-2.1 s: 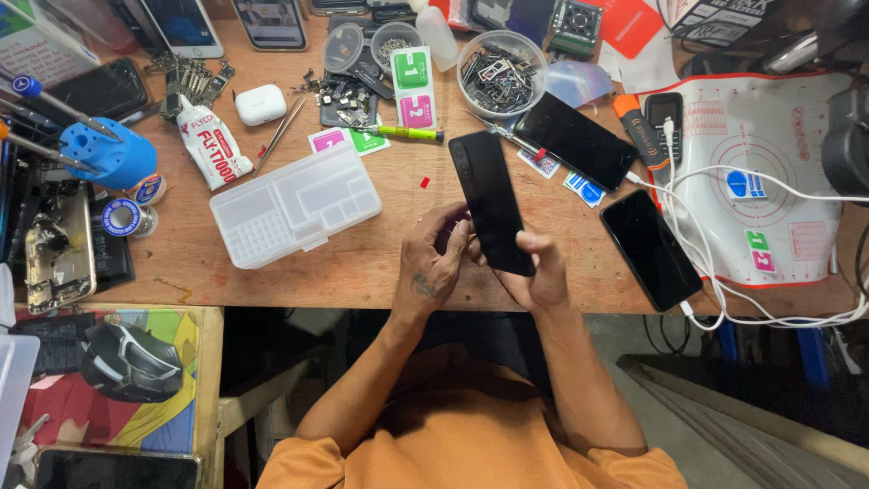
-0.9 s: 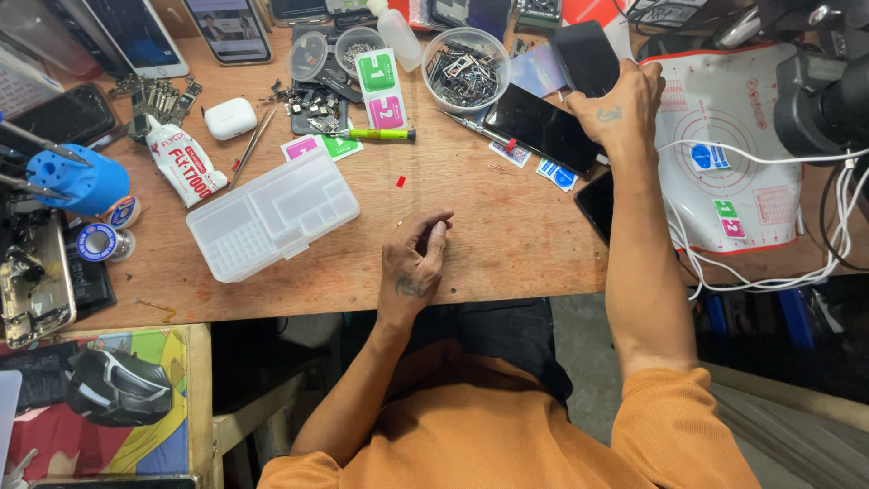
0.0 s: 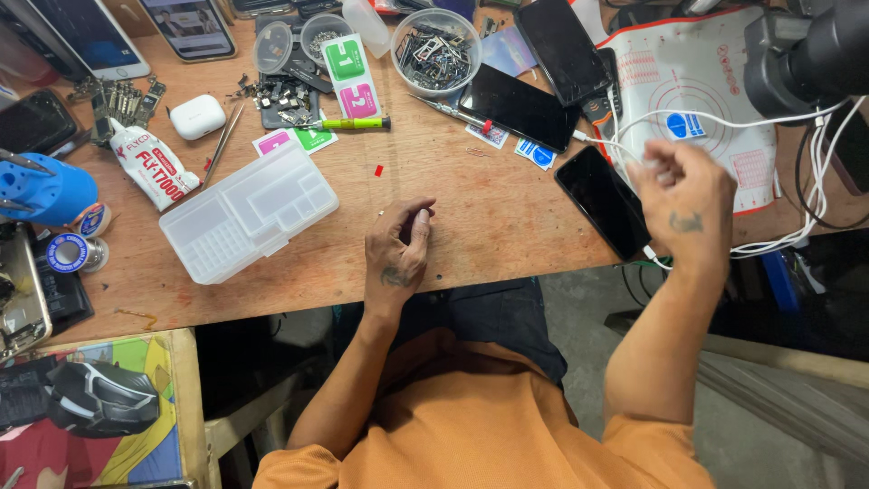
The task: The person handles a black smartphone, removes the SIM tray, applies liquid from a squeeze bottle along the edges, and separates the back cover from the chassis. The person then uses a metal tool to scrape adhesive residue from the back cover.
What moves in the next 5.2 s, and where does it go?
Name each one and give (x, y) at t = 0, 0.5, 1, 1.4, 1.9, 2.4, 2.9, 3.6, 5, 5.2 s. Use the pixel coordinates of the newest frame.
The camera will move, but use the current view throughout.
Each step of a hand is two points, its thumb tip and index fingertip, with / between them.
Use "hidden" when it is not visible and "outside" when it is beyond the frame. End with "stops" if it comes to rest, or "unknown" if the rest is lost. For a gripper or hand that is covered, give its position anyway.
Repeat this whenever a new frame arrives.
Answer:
black Oppo smartphone: (603, 202) (603, 202) (603, 202) (603, 202) (603, 202) (603, 202) (587, 210) (427, 223) (402, 223) (403, 222)
white charging cable: (657, 261) (656, 258) (648, 255) (642, 258) (639, 261) hidden hidden (635, 288) stops
left hand: (423, 213)/(432, 199) (425, 211)/(432, 199) (424, 211)/(433, 199) (425, 212)/(434, 200) (423, 213)/(432, 201) (422, 213)/(430, 201) (423, 213)/(432, 201) (425, 222)/(433, 208) (420, 239)/(425, 224) (422, 240)/(426, 225)
right hand: (630, 169)/(650, 149) (642, 265)/(658, 243) (638, 261)/(658, 246) (634, 258)/(649, 246) (633, 261)/(643, 250) (620, 258)/(645, 233) (597, 236)/(622, 198) (496, 221)/(458, 217) (427, 284)/(442, 193) (429, 284)/(443, 191)

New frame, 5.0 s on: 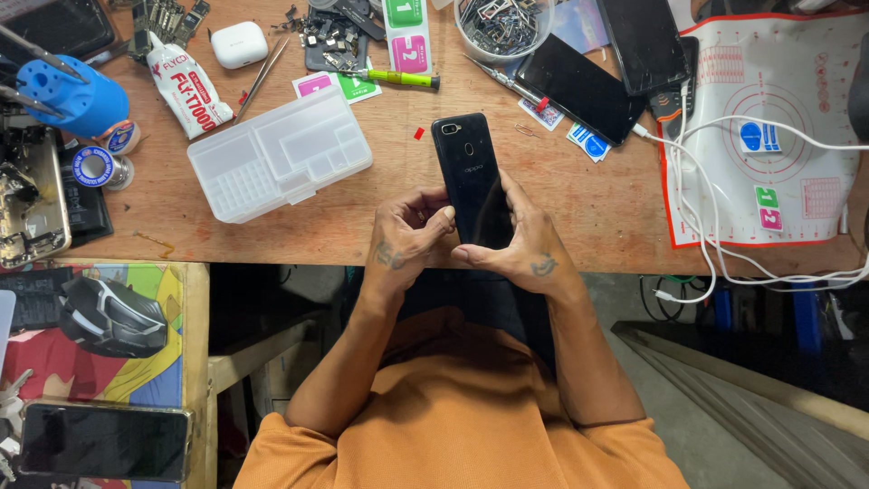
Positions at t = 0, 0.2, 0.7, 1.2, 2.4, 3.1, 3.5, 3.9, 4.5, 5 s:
left hand: (453, 208)/(459, 193) (454, 210)/(460, 194) (453, 208)/(461, 198) (449, 199)/(459, 206) (454, 199)/(460, 207) (468, 195)/(441, 114) (474, 187)/(453, 116) (490, 190)/(480, 164) (445, 198)/(450, 189) (312, 162)/(289, 138)
right hand: (453, 256)/(484, 164) (455, 257)/(487, 162) (457, 259)/(488, 166) (459, 262)/(492, 165) (463, 260)/(487, 170) (483, 259)/(483, 178) (488, 253)/(485, 177) (497, 219)/(463, 203) (467, 210)/(475, 161) (464, 210)/(499, 140)

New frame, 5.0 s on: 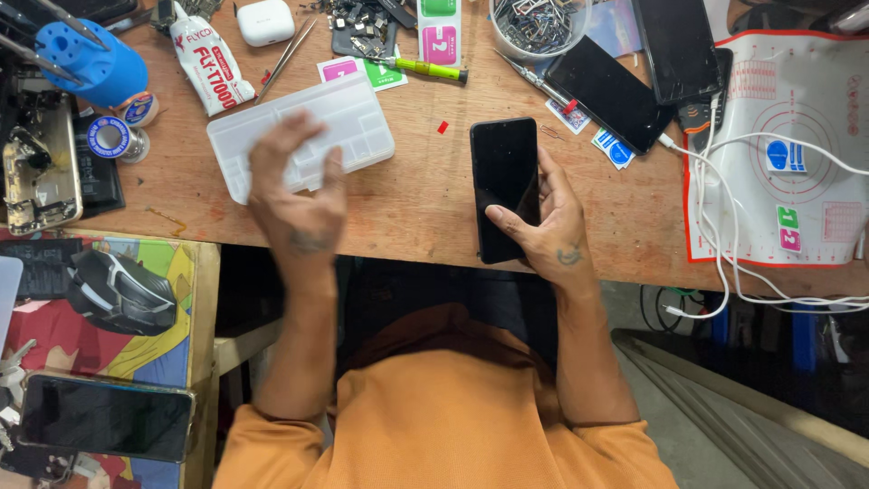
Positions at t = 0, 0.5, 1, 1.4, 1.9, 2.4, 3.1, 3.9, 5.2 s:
clear plastic compartment box: (301, 137) (325, 145) (362, 143) (328, 126) (326, 119) (331, 117) (311, 106) stops
left hand: (336, 150)/(315, 124) (341, 208)/(279, 132) (342, 167)/(294, 135) (225, 83)/(213, 104) (239, 103)/(196, 87) (344, 151)/(312, 127) (345, 161)/(312, 124) (393, 178)/(393, 172) (499, 208)/(483, 171)
right hand: (485, 209)/(526, 140) (479, 207)/(538, 142) (417, 222)/(419, 168) (411, 222)/(405, 177) (426, 199)/(424, 160) (557, 135)/(566, 121) (556, 133)/(562, 133) (548, 137)/(556, 138) (553, 145)/(565, 138)

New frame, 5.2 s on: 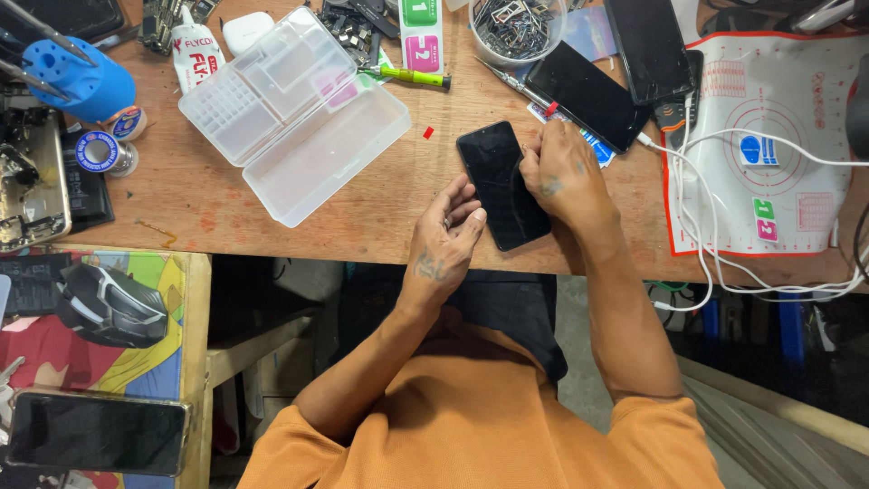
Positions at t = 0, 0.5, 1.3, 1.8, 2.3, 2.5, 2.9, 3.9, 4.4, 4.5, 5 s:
black Oppo smartphone: (502, 185) (502, 183) (494, 164) (488, 190) (487, 192) (485, 193) (482, 191) (476, 184) (487, 178) (484, 177) (479, 169)
thin metal SIM ejector pin: hidden hidden (551, 138) (508, 142) (502, 144) (498, 147) (494, 150) hidden hidden hidden hidden
left hand: (482, 213)/(465, 177) (497, 200)/(474, 164) (498, 188)/(497, 134) (489, 211)/(498, 171) (487, 210)/(497, 166) (486, 210)/(494, 169) (481, 204)/(483, 191) (475, 183)/(468, 168) (458, 156)/(459, 159) (442, 141)/(444, 151) (421, 136)/(427, 149)
right hand: (532, 150)/(544, 143) (535, 172)/(536, 166) (551, 142)/(561, 127) (505, 146)/(515, 130) (498, 148)/(506, 134) (497, 150)/(503, 139) (496, 148)/(495, 140) (538, 154)/(536, 132) (463, 233)/(506, 152) (454, 230)/(504, 147) (450, 224)/(515, 139)

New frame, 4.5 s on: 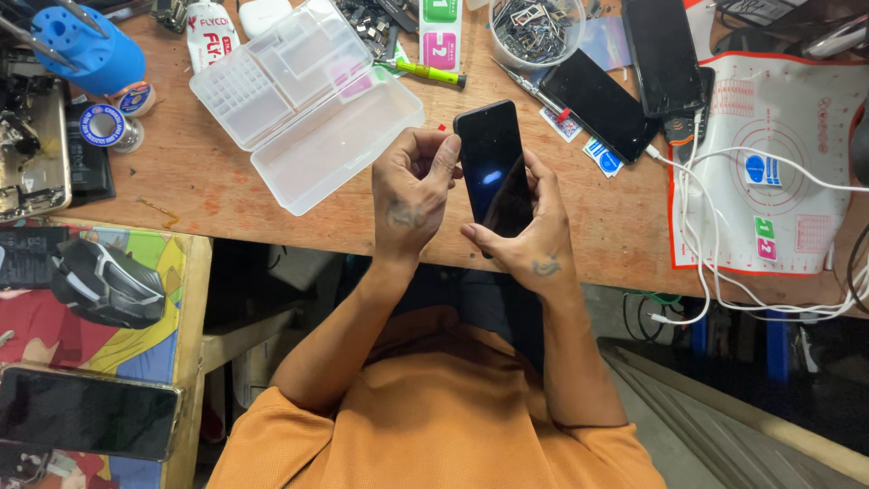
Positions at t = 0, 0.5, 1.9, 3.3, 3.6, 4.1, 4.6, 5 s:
black Oppo smartphone: (494, 175) (490, 168) (506, 173) (501, 183) (497, 189) (474, 201) (496, 196) (500, 197)
black SIM tray: hidden (442, 146) (345, 134) (337, 129) stops
left hand: (456, 137)/(456, 147) (435, 131)/(439, 144) (327, 127)/(321, 139) (493, 177)/(482, 152) (498, 184)/(456, 116) (501, 199)/(458, 126) (492, 176)/(467, 120) (486, 165)/(475, 124)
right hand: (461, 228)/(515, 147) (457, 221)/(528, 140) (474, 220)/(535, 146) (537, 201)/(497, 185) (517, 206)/(495, 192) (544, 184)/(549, 175) (512, 220)/(495, 171) (510, 226)/(496, 179)

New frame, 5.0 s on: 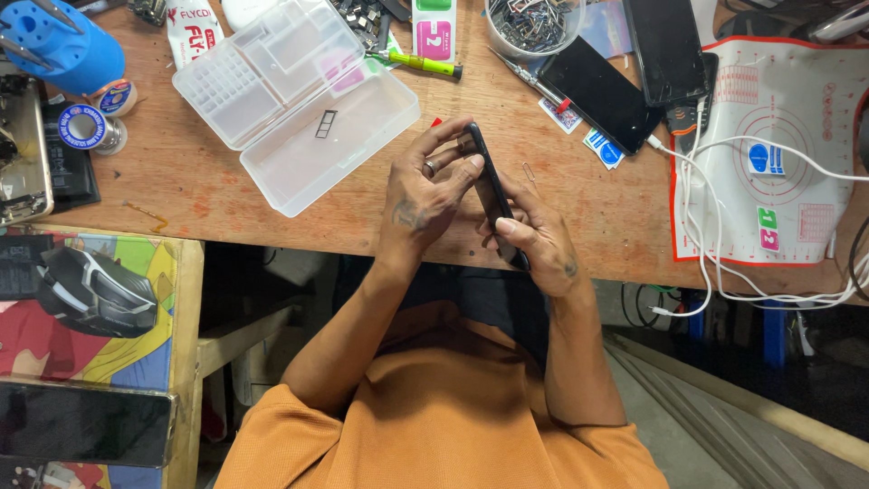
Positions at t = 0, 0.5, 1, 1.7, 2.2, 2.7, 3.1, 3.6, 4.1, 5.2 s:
left hand: (480, 162)/(469, 119) (482, 162)/(474, 123) (485, 165)/(476, 129) (480, 159)/(471, 130) (476, 159)/(469, 124) (479, 145)/(476, 128) (476, 147)/(474, 141) (477, 156)/(471, 144) (473, 154)/(475, 146) (476, 146)/(479, 145)
right hand: (506, 224)/(491, 176) (497, 227)/(491, 178) (493, 231)/(484, 184) (488, 234)/(484, 184) (488, 233)/(486, 181) (493, 238)/(489, 182) (495, 245)/(487, 191) stops

